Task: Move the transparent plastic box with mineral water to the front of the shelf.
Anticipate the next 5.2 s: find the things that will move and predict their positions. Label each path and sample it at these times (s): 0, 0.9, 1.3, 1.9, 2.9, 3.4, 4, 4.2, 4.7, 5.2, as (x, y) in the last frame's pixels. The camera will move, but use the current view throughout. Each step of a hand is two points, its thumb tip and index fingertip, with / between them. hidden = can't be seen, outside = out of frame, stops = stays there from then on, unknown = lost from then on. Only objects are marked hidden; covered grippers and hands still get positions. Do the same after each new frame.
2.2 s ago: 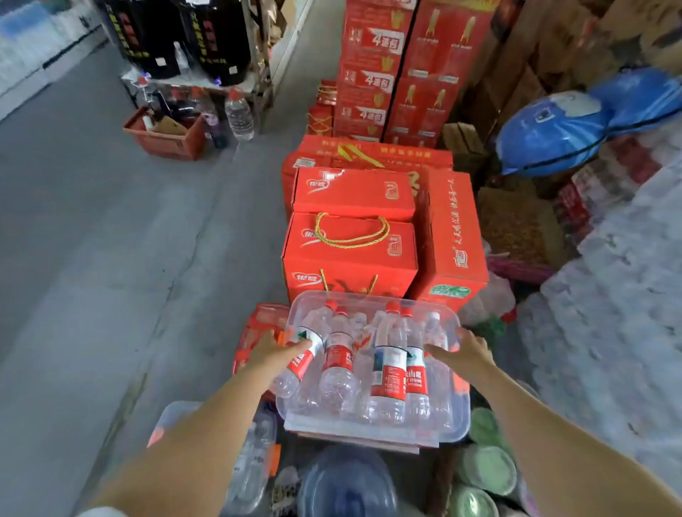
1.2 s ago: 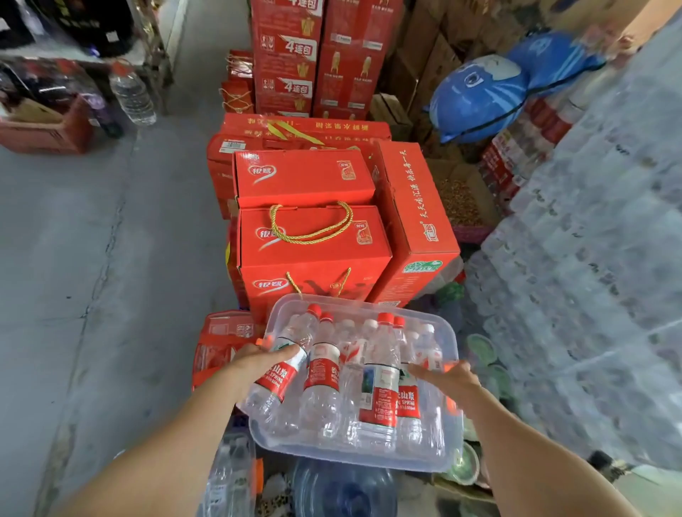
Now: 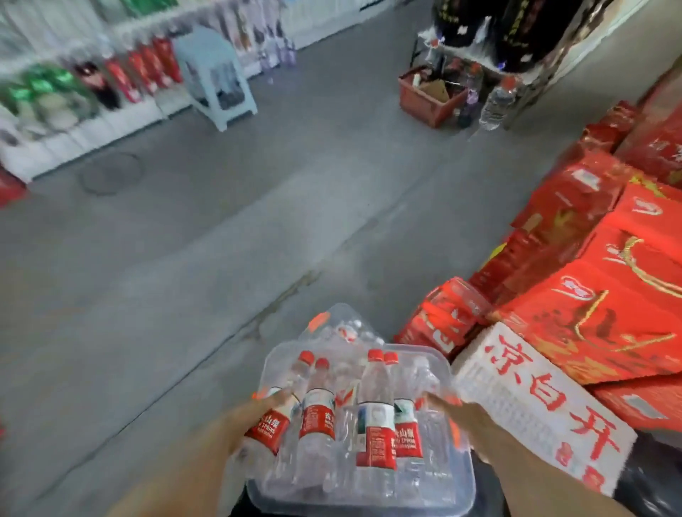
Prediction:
clear plastic box of mixed red- and white-capped bottles: (360, 432) (156, 220) (114, 160) (45, 101) (41, 95) (39, 93) (56, 76) (56, 76) (56, 76) hidden
left hand: (292, 402)/(282, 418) (50, 180)/(63, 222) (11, 120)/(25, 159) outside outside outside outside outside outside (63, 81)/(85, 62)
right hand: (424, 393)/(441, 421) (155, 153)/(190, 169) (99, 91)/(133, 105) (20, 28)/(61, 51) (35, 48)/(53, 52) (32, 41)/(52, 42) outside outside outside (23, 128)/(51, 132)

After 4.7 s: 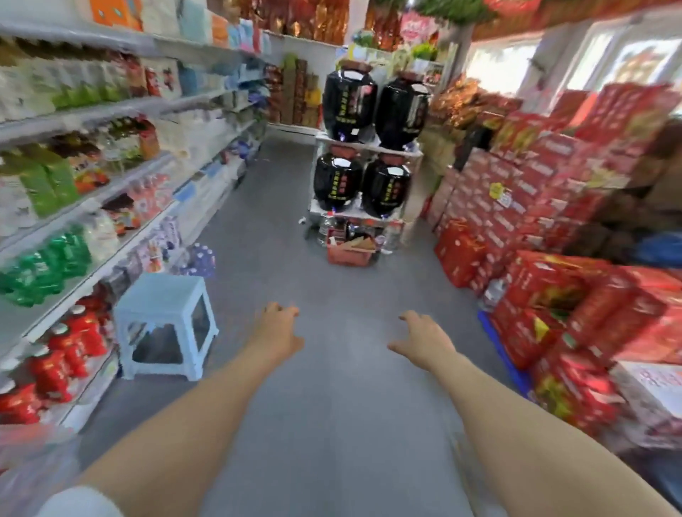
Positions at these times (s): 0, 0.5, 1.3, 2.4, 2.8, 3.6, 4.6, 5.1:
clear plastic box of white-capped bottles: hidden (574, 484) (574, 484) (586, 484) (575, 507) (586, 503) (433, 344) (330, 313)
left hand: (304, 339)/(295, 312) (579, 410)/(567, 376) (660, 371)/(643, 354) (591, 436)/(568, 441) (567, 456)/(543, 466) (568, 453)/(549, 480) (432, 334)/(433, 349) (317, 305)/(311, 332)
right hand: (387, 345)/(402, 318) outside outside (635, 445)/(640, 454) (613, 464)/(626, 472) (606, 448)/(616, 454) (445, 298)/(438, 304) (333, 270)/(344, 274)

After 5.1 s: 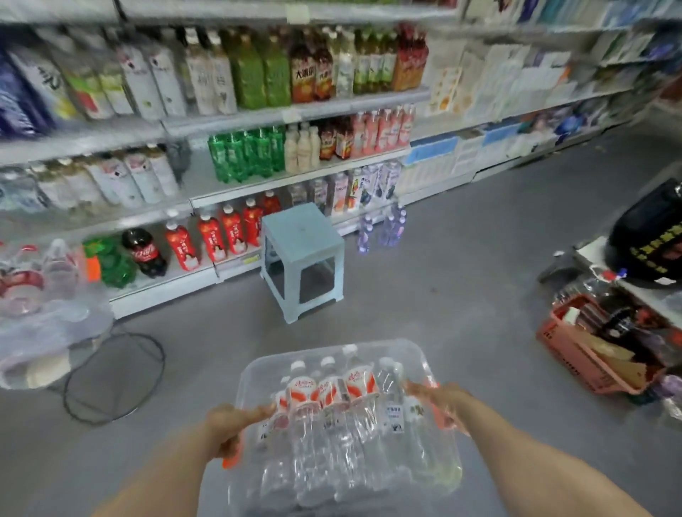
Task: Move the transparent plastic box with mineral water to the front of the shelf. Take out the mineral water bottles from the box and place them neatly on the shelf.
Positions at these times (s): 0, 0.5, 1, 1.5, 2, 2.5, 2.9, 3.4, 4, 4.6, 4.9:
clear plastic box of white-capped bottles: (343, 429) (290, 274) (294, 206) (300, 208) (287, 212) stops
red-capped water bottle with red label: (21, 282) (21, 282) (21, 282) (21, 282) (21, 282) (21, 282) (21, 282) (21, 282) (21, 282) (5, 285) outside
left hand: (279, 416)/(247, 436) (243, 240)/(220, 271) (253, 185)/(237, 203) (261, 188)/(251, 204) (247, 159)/(227, 167) (149, 83)/(116, 75) outside outside outside outside outside
right hand: (401, 382)/(432, 401) (334, 239)/(352, 253) (320, 172)/(333, 178) (325, 177)/(336, 185) (311, 148)/(317, 150) (189, 66)/(188, 57) (63, 86)/(52, 63) outside outside outside/(6, 263) outside

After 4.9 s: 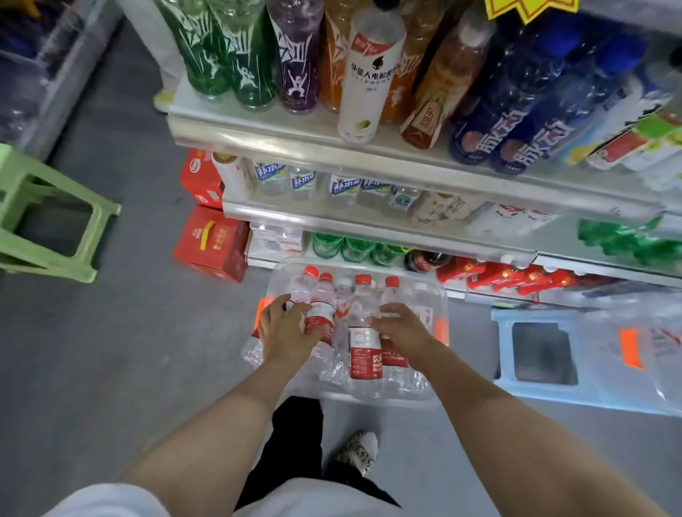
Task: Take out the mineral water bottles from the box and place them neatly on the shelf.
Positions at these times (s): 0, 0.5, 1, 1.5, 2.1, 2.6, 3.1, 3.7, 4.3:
red-capped water bottle with red label: (364, 339) (363, 343) (364, 342) (366, 349) (390, 344) (609, 115) hidden hidden hidden
left hand: (324, 326)/(309, 308) (322, 327)/(309, 310) (321, 325)/(307, 310) (321, 325)/(307, 312) (334, 331)/(318, 329) (543, 165)/(502, 154) unknown
right hand: (365, 325)/(378, 315) (359, 320)/(364, 329) (358, 288)/(365, 295) (357, 303)/(363, 306) (387, 285)/(392, 280) outside unknown

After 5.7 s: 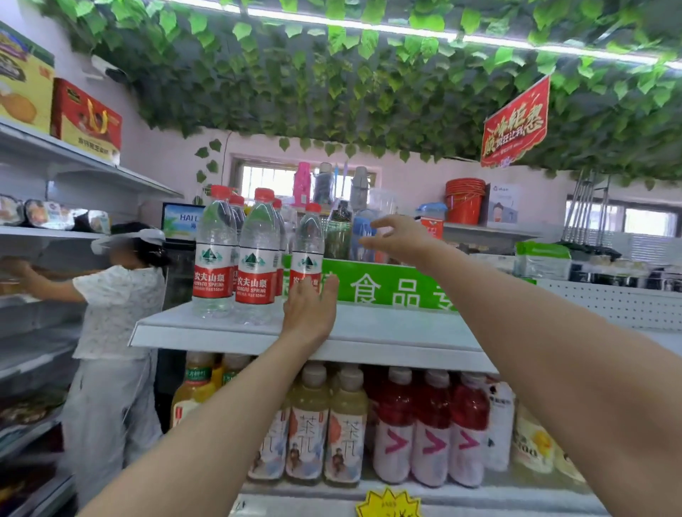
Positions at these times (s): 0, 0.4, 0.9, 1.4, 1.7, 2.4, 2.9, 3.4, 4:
left hand: (332, 276)/(313, 278) (386, 352)/(339, 322) outside outside outside outside outside outside outside
right hand: (358, 241)/(369, 226) (446, 350)/(442, 304) outside outside outside outside outside outside outside

